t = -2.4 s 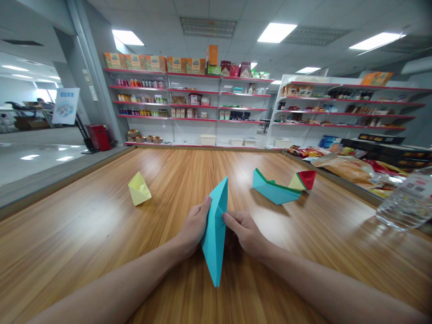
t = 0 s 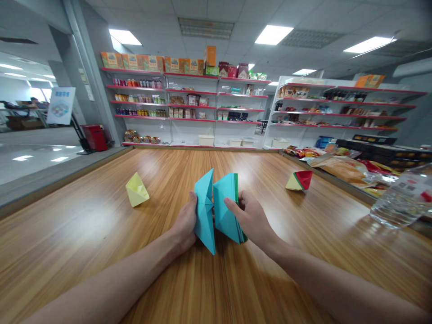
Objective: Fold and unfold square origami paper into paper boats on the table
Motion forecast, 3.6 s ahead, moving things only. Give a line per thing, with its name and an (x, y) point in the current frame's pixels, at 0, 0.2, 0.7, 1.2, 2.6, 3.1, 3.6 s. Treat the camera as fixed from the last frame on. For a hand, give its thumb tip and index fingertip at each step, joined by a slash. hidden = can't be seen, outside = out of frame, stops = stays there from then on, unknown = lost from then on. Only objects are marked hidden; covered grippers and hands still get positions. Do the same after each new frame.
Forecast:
single blue paper boat: (205, 212) (206, 212) (206, 212) (209, 220) (205, 223) (206, 220) (218, 217)
stack of blue and green paper boats: (229, 207) (229, 207) (228, 211) (228, 218) (209, 211) (212, 209) (221, 207)
left hand: (196, 191)/(211, 201) (197, 192)/(212, 200) (197, 192)/(211, 199) (207, 197)/(219, 204) (203, 195)/(204, 196) (204, 195)/(205, 188) (224, 218)/(214, 192)
right hand: (227, 197)/(232, 204) (227, 198)/(230, 204) (225, 201)/(228, 205) (220, 211)/(221, 211) (213, 240)/(216, 215) (213, 239)/(219, 216) (214, 246)/(222, 214)

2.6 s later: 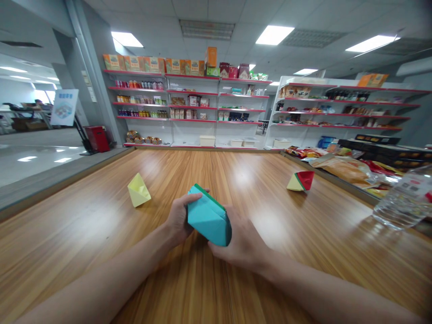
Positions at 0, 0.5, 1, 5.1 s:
single blue paper boat: (206, 223) (207, 220) (219, 218) (244, 189)
stack of blue and green paper boats: (210, 212) (212, 210) (221, 207) (250, 188)
left hand: (204, 196)/(205, 196) (205, 195)/(206, 189) (225, 218)/(215, 193) unknown
right hand: (215, 240)/(217, 215) (214, 239)/(220, 217) (215, 246)/(223, 215) (249, 195)/(247, 184)

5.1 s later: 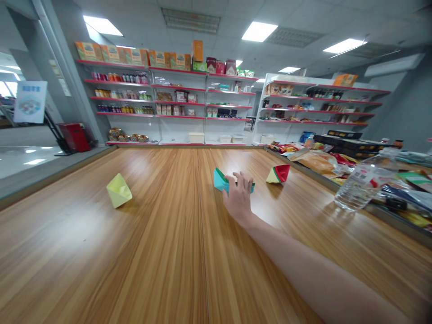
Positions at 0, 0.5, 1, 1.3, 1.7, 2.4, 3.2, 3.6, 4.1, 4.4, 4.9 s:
single blue paper boat: (221, 184) (227, 191) stops
yellow origami paper boat: (119, 192) (119, 192) (157, 190) (178, 189) (201, 200) (196, 209) (193, 222) (189, 218) (193, 216) (193, 217) (195, 223)
right hand: (227, 189)/(225, 178) (207, 208)/(201, 208) (208, 208)/(202, 207) (197, 208)/(197, 195) (201, 200)/(199, 201) (199, 202)/(197, 203) (197, 214)/(189, 212) (201, 208)/(198, 197) (197, 215)/(198, 194) (201, 206)/(203, 196) (209, 194)/(211, 197)

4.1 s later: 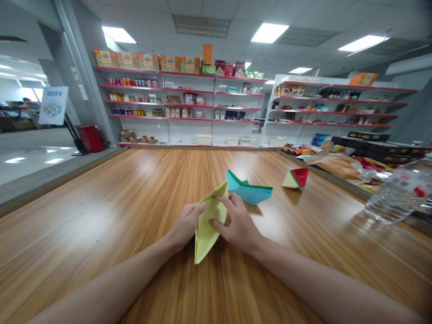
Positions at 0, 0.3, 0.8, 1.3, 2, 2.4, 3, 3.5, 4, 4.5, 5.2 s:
yellow origami paper boat: (210, 222) (210, 223) (211, 229) (212, 223) (210, 212) (217, 208) (218, 205) (213, 215) (216, 218) (215, 214) (219, 224)
left hand: (209, 203)/(215, 214) (210, 202)/(215, 216) (216, 210)/(223, 198) (216, 211)/(219, 197) (213, 212)/(213, 208) (223, 214)/(220, 201) (213, 213)/(215, 201) (218, 211)/(216, 204) (207, 200)/(212, 214) (201, 197)/(209, 207) (215, 212)/(218, 209)
right hand: (214, 221)/(214, 198) (218, 212)/(221, 201) (227, 199)/(228, 202) (236, 201)/(233, 208) (210, 223)/(220, 230) (217, 218)/(219, 228) (227, 208)/(233, 221) (221, 210)/(218, 211) (219, 212)/(217, 205) (225, 203)/(238, 188) (230, 194)/(229, 196)

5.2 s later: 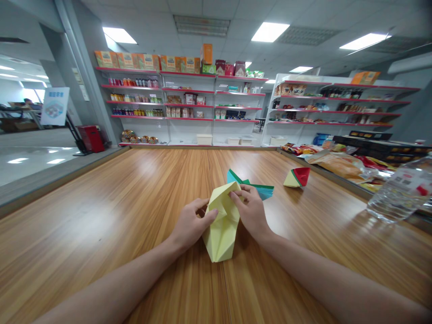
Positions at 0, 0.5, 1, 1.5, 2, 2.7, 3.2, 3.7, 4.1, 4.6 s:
yellow origami paper boat: (221, 222) (216, 223) (240, 251) (212, 236) (212, 235) (210, 238) (211, 237) (216, 236) (214, 234) (219, 223)
left hand: (218, 210)/(220, 207) (219, 215)/(220, 202) (220, 211)/(235, 223) (221, 210)/(228, 217) (216, 205)/(221, 211) (219, 209)/(223, 209) (216, 208)/(221, 210) (216, 206)/(219, 207) (213, 205)/(216, 207) (219, 207)/(219, 196)
right hand: (232, 192)/(230, 195) (237, 198)/(233, 203) (241, 198)/(229, 191) (236, 197)/(229, 198) (233, 193)/(229, 193) (232, 197)/(236, 208) (233, 196)/(234, 204) unknown

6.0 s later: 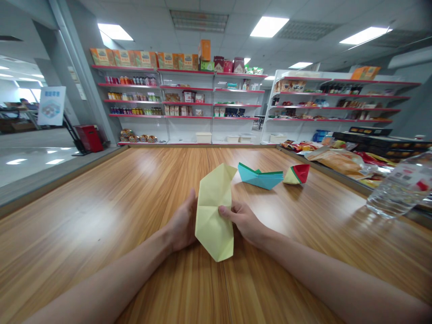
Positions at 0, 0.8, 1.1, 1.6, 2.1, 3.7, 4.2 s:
yellow origami paper boat: (215, 212) (216, 215) (215, 224) (213, 178) (205, 199) (210, 188) (208, 196)
left hand: (203, 191)/(223, 200) (200, 193)/(207, 191) (199, 198)/(208, 194) (191, 190)/(194, 183) (196, 232)/(209, 219) (196, 215)/(215, 205) unknown
right hand: (221, 208)/(213, 209) (231, 206)/(219, 202) (229, 204)/(220, 198) (236, 195)/(233, 189) (220, 222)/(217, 213) (232, 210)/(215, 197) (234, 213)/(218, 209)

